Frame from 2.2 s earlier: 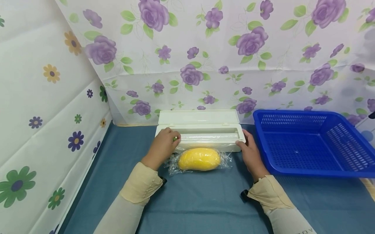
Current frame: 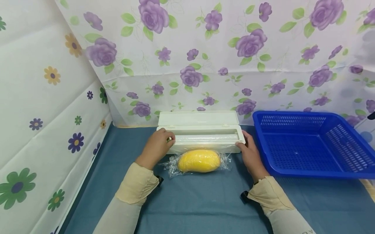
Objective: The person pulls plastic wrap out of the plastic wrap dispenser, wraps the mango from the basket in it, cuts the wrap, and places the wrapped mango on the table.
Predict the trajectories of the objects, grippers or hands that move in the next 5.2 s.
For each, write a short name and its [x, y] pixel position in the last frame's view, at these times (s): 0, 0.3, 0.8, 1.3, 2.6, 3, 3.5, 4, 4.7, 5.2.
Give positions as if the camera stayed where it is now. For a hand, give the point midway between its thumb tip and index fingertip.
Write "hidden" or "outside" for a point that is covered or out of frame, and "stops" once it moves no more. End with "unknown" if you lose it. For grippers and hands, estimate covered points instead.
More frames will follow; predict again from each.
left hand: [174, 141] [174, 141] [173, 141] [172, 141] [167, 142] [165, 141] [162, 135] [160, 132] [163, 133] [163, 134]

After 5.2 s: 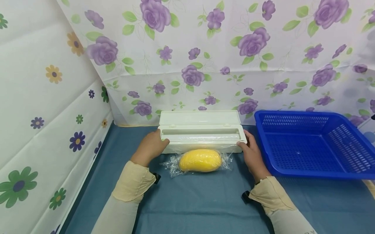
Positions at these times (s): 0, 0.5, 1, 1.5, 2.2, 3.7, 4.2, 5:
left hand: [164, 133] [163, 133] [163, 133] [161, 133] [161, 133] [184, 142] [197, 158] [198, 157]

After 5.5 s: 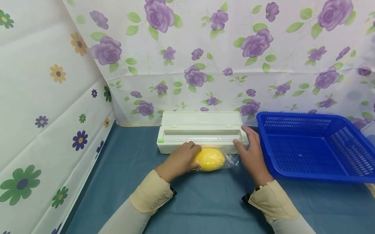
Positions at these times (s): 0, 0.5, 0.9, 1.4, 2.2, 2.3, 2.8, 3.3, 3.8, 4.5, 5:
yellow mango in plastic wrap: [205, 159] [204, 159] [204, 159] [204, 158] [206, 160] [207, 163] [208, 174] [207, 170] [203, 168] [207, 166] [207, 165]
left hand: [199, 158] [200, 157] [199, 155] [199, 157] [200, 159] [201, 161] [202, 165] [200, 157] [202, 151] [210, 153] [209, 164]
right hand: [234, 133] [209, 157] [207, 160] [207, 156] [211, 153] [211, 153] [212, 161] [211, 159] [201, 157] [203, 157] [205, 154]

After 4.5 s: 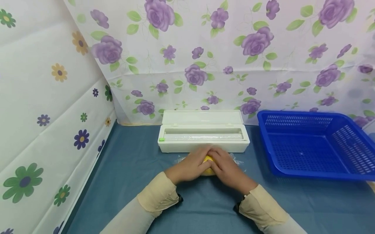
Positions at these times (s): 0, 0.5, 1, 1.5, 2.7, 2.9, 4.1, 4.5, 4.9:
yellow mango in plastic wrap: [207, 165] [208, 164] [209, 164] [212, 159] [217, 159] [215, 157] [213, 154] stops
left hand: [210, 152] [210, 162] [207, 163] [211, 158] [214, 158] [211, 157] [204, 143] [201, 140] [195, 137]
right hand: [203, 156] [206, 152] [207, 153] [216, 144] [223, 141] [220, 140] stops

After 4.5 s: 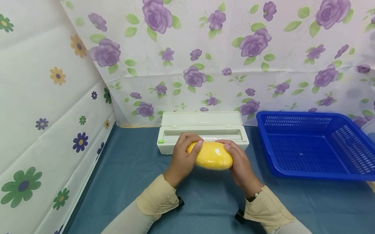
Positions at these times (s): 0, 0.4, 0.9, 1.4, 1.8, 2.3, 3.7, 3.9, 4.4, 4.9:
yellow mango in plastic wrap: [211, 155] [210, 157] [206, 158] [209, 160] [210, 159] [211, 157] [212, 156] [212, 157] [212, 162] [211, 168]
left hand: [200, 142] [194, 139] [192, 136] [194, 141] [197, 137] [195, 133] [205, 156] [205, 156] [206, 162] [207, 167]
right hand: [218, 142] [218, 143] [216, 143] [216, 145] [219, 142] [220, 141] [220, 140] [217, 145] [212, 156] [209, 164]

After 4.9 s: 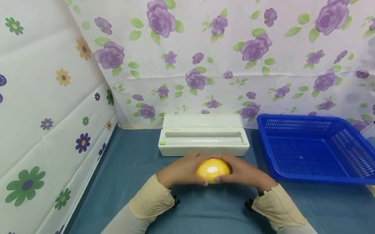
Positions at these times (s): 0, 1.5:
left hand: [208, 169] [206, 176]

